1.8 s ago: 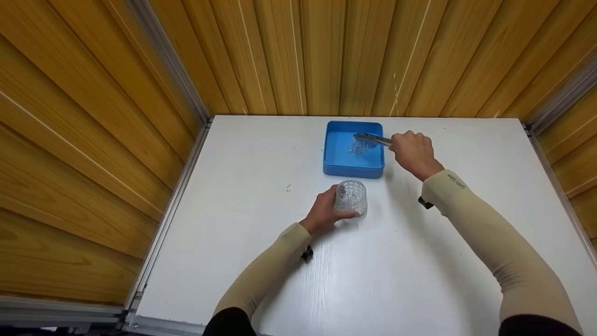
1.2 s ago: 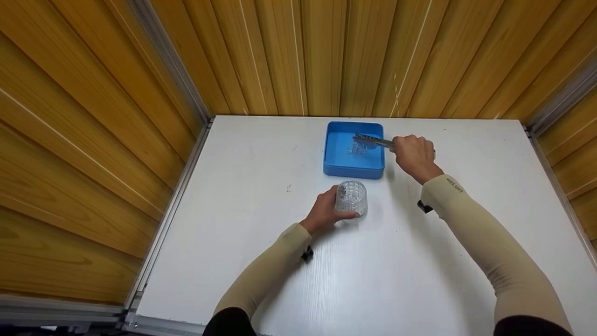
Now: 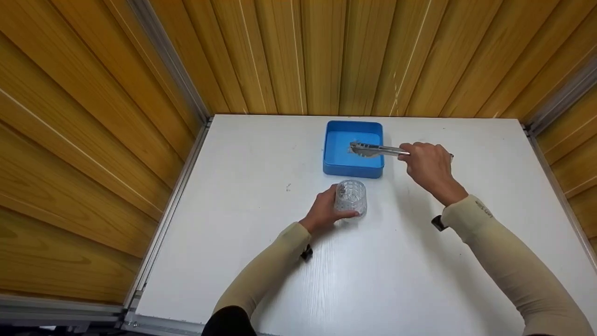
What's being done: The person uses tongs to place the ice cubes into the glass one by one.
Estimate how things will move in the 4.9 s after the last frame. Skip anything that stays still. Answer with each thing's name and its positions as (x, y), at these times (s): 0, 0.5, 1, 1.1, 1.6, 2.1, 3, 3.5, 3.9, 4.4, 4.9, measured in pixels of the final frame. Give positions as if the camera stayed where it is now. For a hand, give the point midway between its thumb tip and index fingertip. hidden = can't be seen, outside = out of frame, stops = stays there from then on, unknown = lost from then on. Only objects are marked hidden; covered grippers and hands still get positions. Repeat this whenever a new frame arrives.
metal tongs: (382, 150) (377, 169) (377, 179) (377, 179) (376, 178) (376, 167) (377, 142) (377, 143) (377, 147) stops
clear ice cube: (360, 151) (353, 172) (354, 182) (354, 183) hidden hidden hidden hidden hidden hidden hidden
right hand: (406, 157) (401, 175) (400, 183) (401, 184) (398, 185) (398, 177) (401, 152) (398, 154) (397, 157) stops

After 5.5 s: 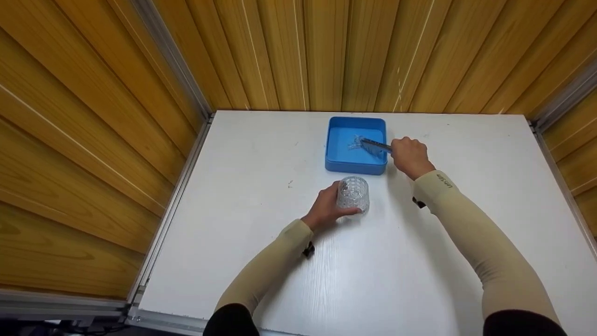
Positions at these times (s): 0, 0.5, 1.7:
right hand: (398, 156) (399, 156) (410, 149)

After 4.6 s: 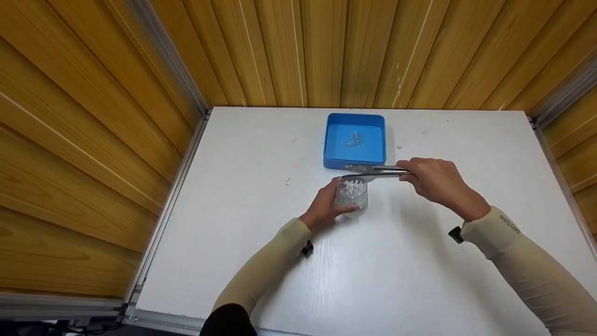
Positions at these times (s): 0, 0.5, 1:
metal tongs: (378, 171) (377, 173) (383, 154)
right hand: (403, 178) (402, 180) (406, 164)

